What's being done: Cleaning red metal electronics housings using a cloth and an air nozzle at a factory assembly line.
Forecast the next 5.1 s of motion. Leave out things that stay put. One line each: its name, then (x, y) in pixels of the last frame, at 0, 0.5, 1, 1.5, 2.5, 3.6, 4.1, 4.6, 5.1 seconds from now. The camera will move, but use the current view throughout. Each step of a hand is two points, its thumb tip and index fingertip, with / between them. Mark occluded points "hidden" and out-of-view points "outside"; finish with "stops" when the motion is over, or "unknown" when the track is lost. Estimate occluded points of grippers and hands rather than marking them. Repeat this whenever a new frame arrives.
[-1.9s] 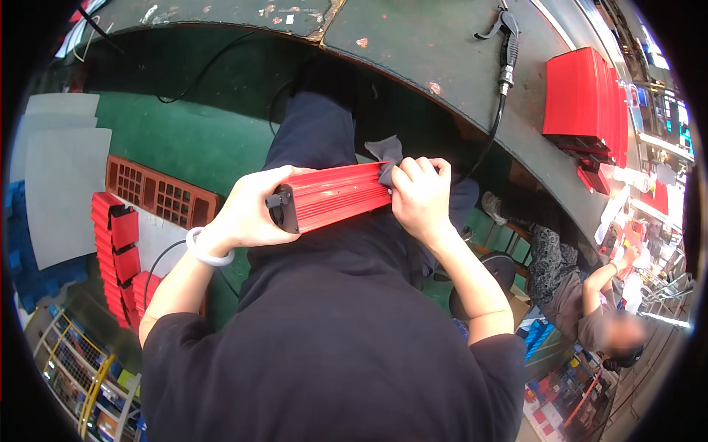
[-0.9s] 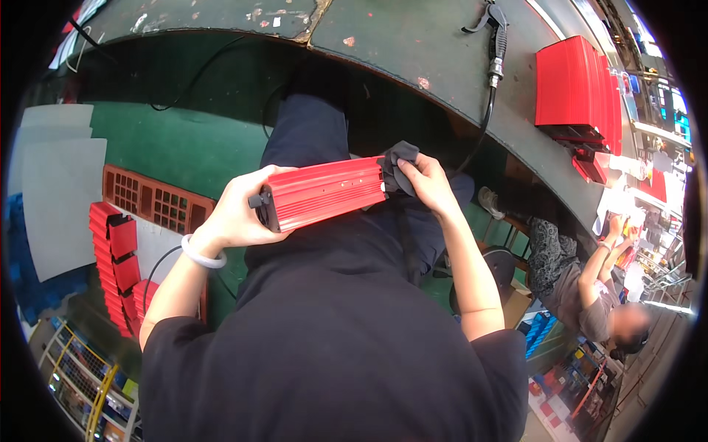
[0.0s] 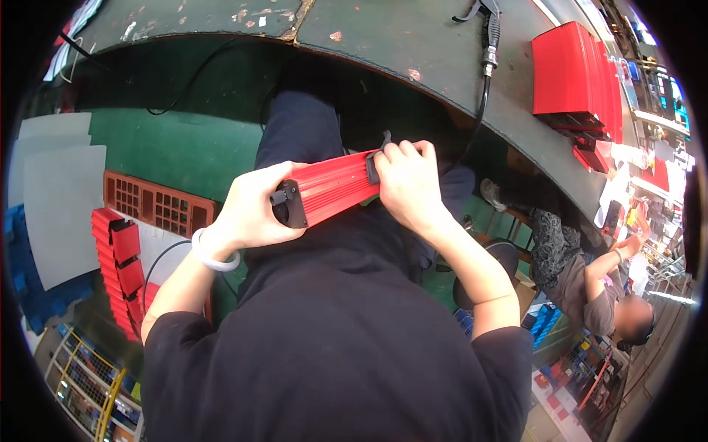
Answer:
red ribbed metal housing: (329, 189) (317, 187) (321, 191) (326, 195) (319, 193) stops
dark gray cloth: (377, 161) (389, 177) (389, 160) (375, 149) (396, 162) (393, 171) (401, 170) (400, 172) (413, 170)
left hand: (304, 217)/(309, 173) (291, 224)/(291, 176) unknown
right hand: (389, 171)/(383, 163) (401, 176)/(391, 167) (391, 163)/(387, 162) (401, 174)/(381, 158) (413, 158)/(404, 149) (410, 160)/(394, 153) (401, 172)/(394, 163) (405, 170)/(399, 160) (415, 173)/(413, 158)

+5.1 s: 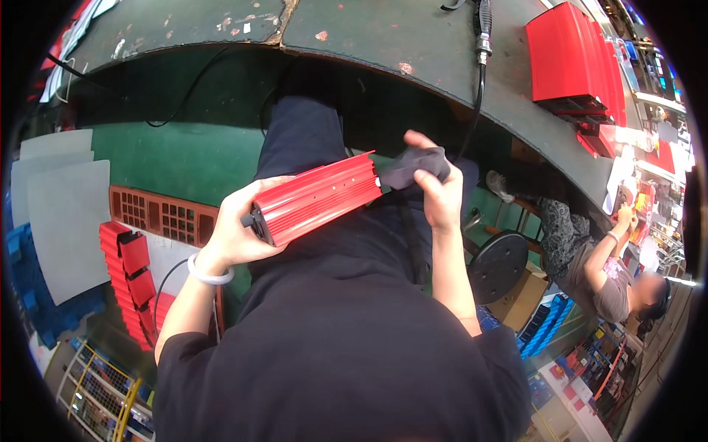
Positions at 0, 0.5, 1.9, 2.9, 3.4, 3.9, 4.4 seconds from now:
red ribbed metal housing: (315, 198) (315, 201) (318, 202) (316, 198) (330, 197) (323, 193) (298, 184)
dark gray cloth: (413, 167) (385, 167) (398, 163) (397, 161) (381, 159) (379, 165) (332, 172)
left hand: (291, 233)/(289, 186) (292, 236)/(288, 184) (295, 236)/(291, 184) (294, 233)/(291, 182) (307, 230)/(306, 178) (303, 228)/(301, 177) (298, 218)/(294, 166)
right hand: (415, 170)/(412, 154) (393, 176)/(385, 167) (401, 170)/(392, 160) (398, 169)/(390, 158) (386, 172)/(385, 156) (385, 176)/(384, 161) (333, 194)/(336, 185)

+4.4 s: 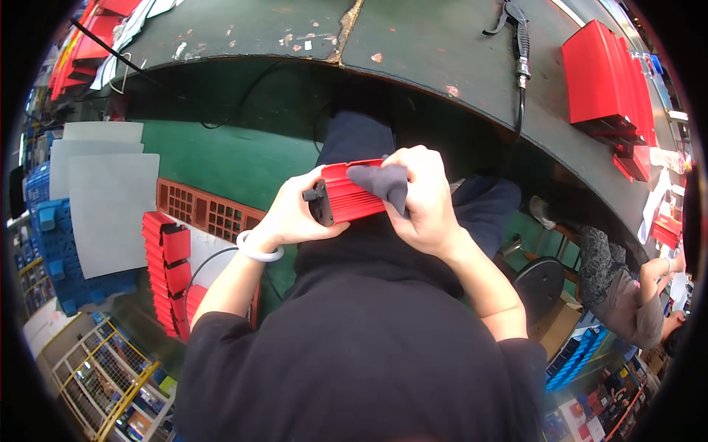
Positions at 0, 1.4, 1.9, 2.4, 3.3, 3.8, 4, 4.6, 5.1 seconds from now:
red ribbed metal housing: (350, 193) (363, 183) (364, 179) (362, 180) (321, 162) (318, 115) (332, 94) (332, 49) (303, 41)
dark gray cloth: (383, 183) (424, 162) (423, 158) (418, 158) (479, 136) (469, 122) (483, 111) (455, 63) (534, 65)
left hand: (348, 225)/(348, 177) (335, 220)/(332, 165) (339, 216)/(335, 160) (340, 215)/(334, 162) (284, 177)/(286, 148) (236, 132)/(274, 109) (239, 108)/(288, 88) (233, 68)/(286, 42) (216, 65)/(268, 34)
right hand: (382, 205)/(386, 196) (431, 178)/(431, 167) (434, 174)/(431, 165) (419, 175)/(417, 171) (492, 131)/(490, 115) (456, 122)/(452, 105) (475, 115)/(479, 98) (453, 105)/(455, 97) (527, 42)/(528, 53)

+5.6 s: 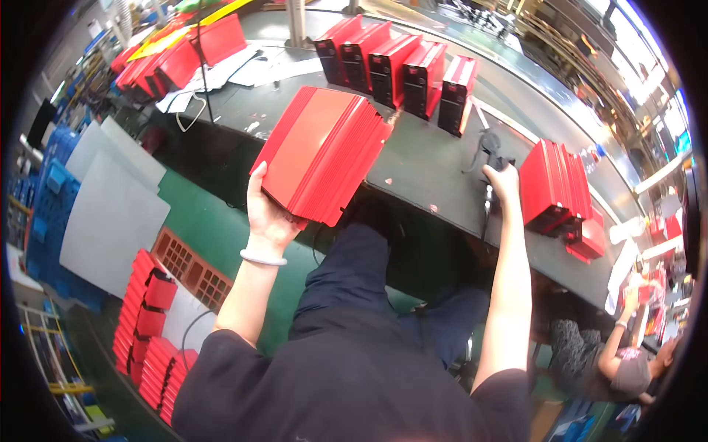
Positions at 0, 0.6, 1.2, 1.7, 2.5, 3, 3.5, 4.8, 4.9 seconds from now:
red ribbed metal housing: (321, 155) (227, 223) (220, 257) (236, 256) (251, 253) (252, 255) (254, 254) (260, 253) (260, 251)
dark gray cloth: (498, 165) (337, 289) (334, 291) (342, 273) (347, 281) (343, 275) (358, 274) (364, 265) (363, 267)
black air blow gun with metal nozzle: (489, 148) (315, 296) (312, 300) (323, 275) (325, 281) (323, 276) (336, 271) (343, 261) (342, 264)
left hand: (260, 164)/(296, 153) (190, 232)/(206, 225) (191, 264)/(202, 262) (204, 258)/(215, 255) (219, 251)/(230, 251) (220, 252)/(232, 254) (223, 251)/(233, 253) (240, 254)/(242, 247) (246, 254)/(244, 245)
right hand: (484, 168)/(491, 169) (344, 305)/(345, 288) (340, 305)/(340, 289) (346, 292)/(344, 279) (356, 298)/(352, 286) (349, 293)/(345, 283) (363, 290)/(361, 278) (363, 286)/(367, 271) (362, 288)/(366, 272)

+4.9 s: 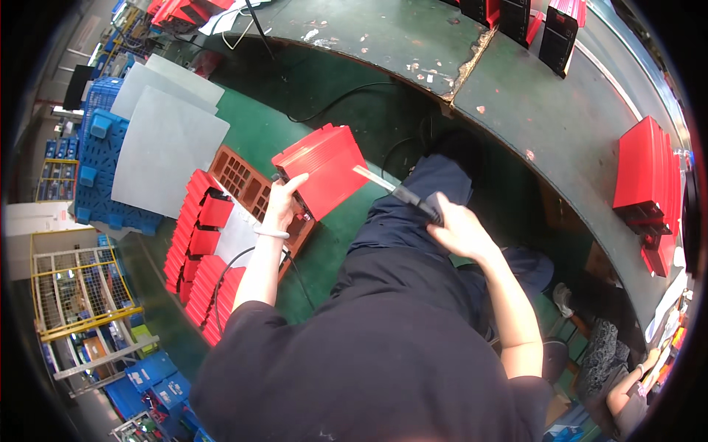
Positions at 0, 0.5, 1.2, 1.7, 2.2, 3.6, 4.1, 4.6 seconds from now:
red ribbed metal housing: (320, 171) (331, 177) (336, 176) (325, 169) (340, 142) (489, 66) (510, 68) (514, 73)
dark gray cloth: (434, 204) (434, 205) (432, 213) (442, 222) (607, 122) (439, 240) (605, 121) (557, 141)
black air blow gun with metal nozzle: (409, 198) (410, 194) (407, 205) (413, 219) (615, 106) (606, 111) stops
left hand: (302, 175)/(302, 165) (319, 185)/(314, 168) (329, 200)/(319, 174) (315, 194)/(304, 162) (280, 156)/(301, 133) (412, 38)/(454, 43) (438, 35)/(483, 44) (438, 32)/(483, 46)
right hand: (428, 229)/(435, 210) (428, 229)/(434, 212) (433, 231)/(439, 215) (442, 245)/(443, 226) (605, 113)/(592, 113) (467, 236)/(452, 217) (595, 135)/(610, 127) (563, 155)/(574, 152)

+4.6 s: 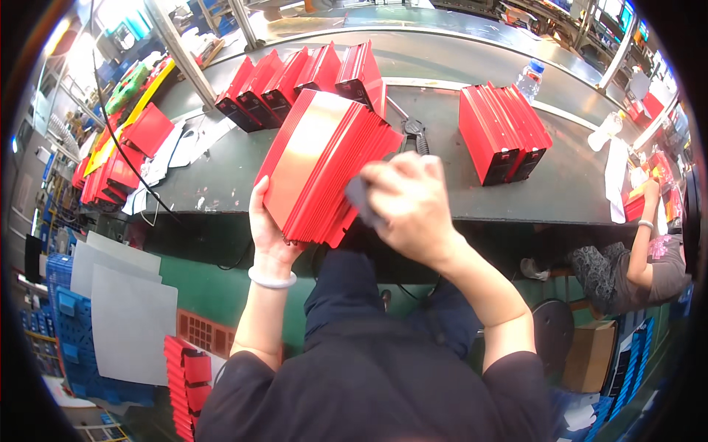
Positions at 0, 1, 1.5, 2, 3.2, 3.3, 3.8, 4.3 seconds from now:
red ribbed metal housing: (325, 168) (326, 175) (325, 177) (331, 181) (340, 181) (326, 182) (279, 179) (208, 261)
dark gray cloth: (363, 199) (393, 158) (415, 206) (403, 174) (423, 216) (444, 187) (436, 142) (357, 297)
black air blow gun with metal nozzle: (415, 131) (415, 131) (415, 131) (415, 131) (415, 131) (415, 131) (415, 128) (325, 298)
left hand: (262, 178)/(298, 163) (272, 183)/(304, 171) (268, 185)/(298, 174) (275, 186)/(306, 176) (282, 185)/(311, 176) (274, 186)/(303, 176) (225, 199)/(254, 178) (175, 289)/(191, 268)
right hand: (375, 203)/(379, 196) (404, 190)/(399, 178) (440, 179)/(430, 173) (406, 187)/(406, 173) (433, 204)/(418, 205) (449, 163)/(440, 163) (422, 150)/(433, 147) (354, 317)/(345, 302)

